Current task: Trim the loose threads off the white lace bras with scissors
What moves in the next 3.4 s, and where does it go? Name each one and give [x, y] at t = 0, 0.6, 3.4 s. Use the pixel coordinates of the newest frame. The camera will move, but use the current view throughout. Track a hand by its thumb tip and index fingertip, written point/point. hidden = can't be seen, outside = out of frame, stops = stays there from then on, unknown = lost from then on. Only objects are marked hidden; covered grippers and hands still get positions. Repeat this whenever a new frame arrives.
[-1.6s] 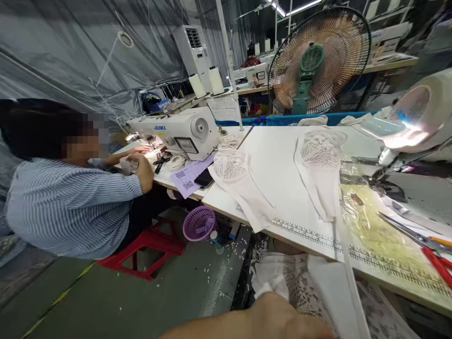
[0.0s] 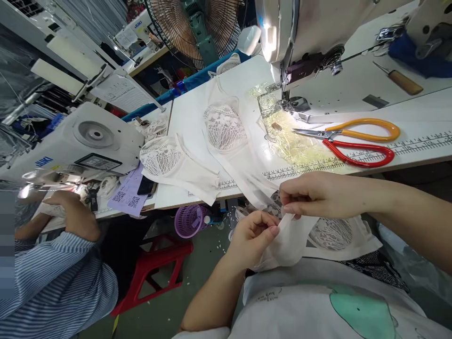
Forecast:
red and orange scissors: [340, 140] [340, 140] [361, 224]
white lace bra: [291, 240] [290, 242] [292, 251]
left hand: [283, 228]/[275, 233] [280, 228]/[271, 232] [285, 234]/[285, 236]
right hand: [289, 212]/[296, 214] [282, 212]/[291, 215] [317, 250]/[327, 242]

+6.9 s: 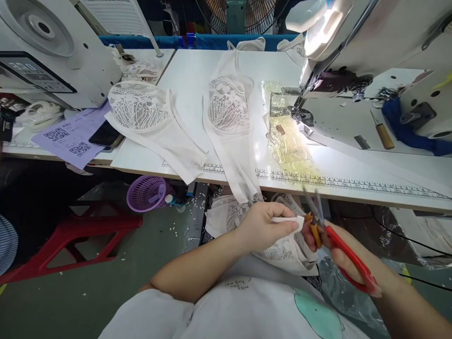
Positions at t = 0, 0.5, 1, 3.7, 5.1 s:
red and orange scissors: [331, 237] [326, 250] [323, 260] [324, 229] [334, 245]
white lace bra: [286, 247] [282, 245] [281, 245] [254, 234] [298, 236]
left hand: [300, 225]/[295, 228] [295, 222]/[285, 226] [296, 224]/[285, 227] [226, 194]/[221, 196] [306, 222]/[295, 227]

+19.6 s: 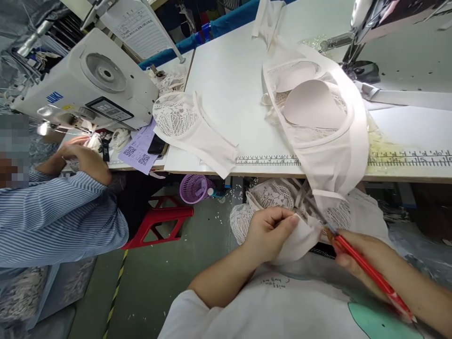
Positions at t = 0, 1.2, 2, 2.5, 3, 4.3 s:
red and orange scissors: [353, 254] hidden hidden [406, 258] outside hidden
white lace bra: [300, 237] [329, 221] [293, 238] [322, 248] [370, 249] [326, 248]
left hand: [306, 217]/[299, 228] [300, 228]/[293, 228] [267, 223]/[267, 228] [319, 222]/[316, 220] [379, 234]/[391, 193] [337, 220]/[329, 226]

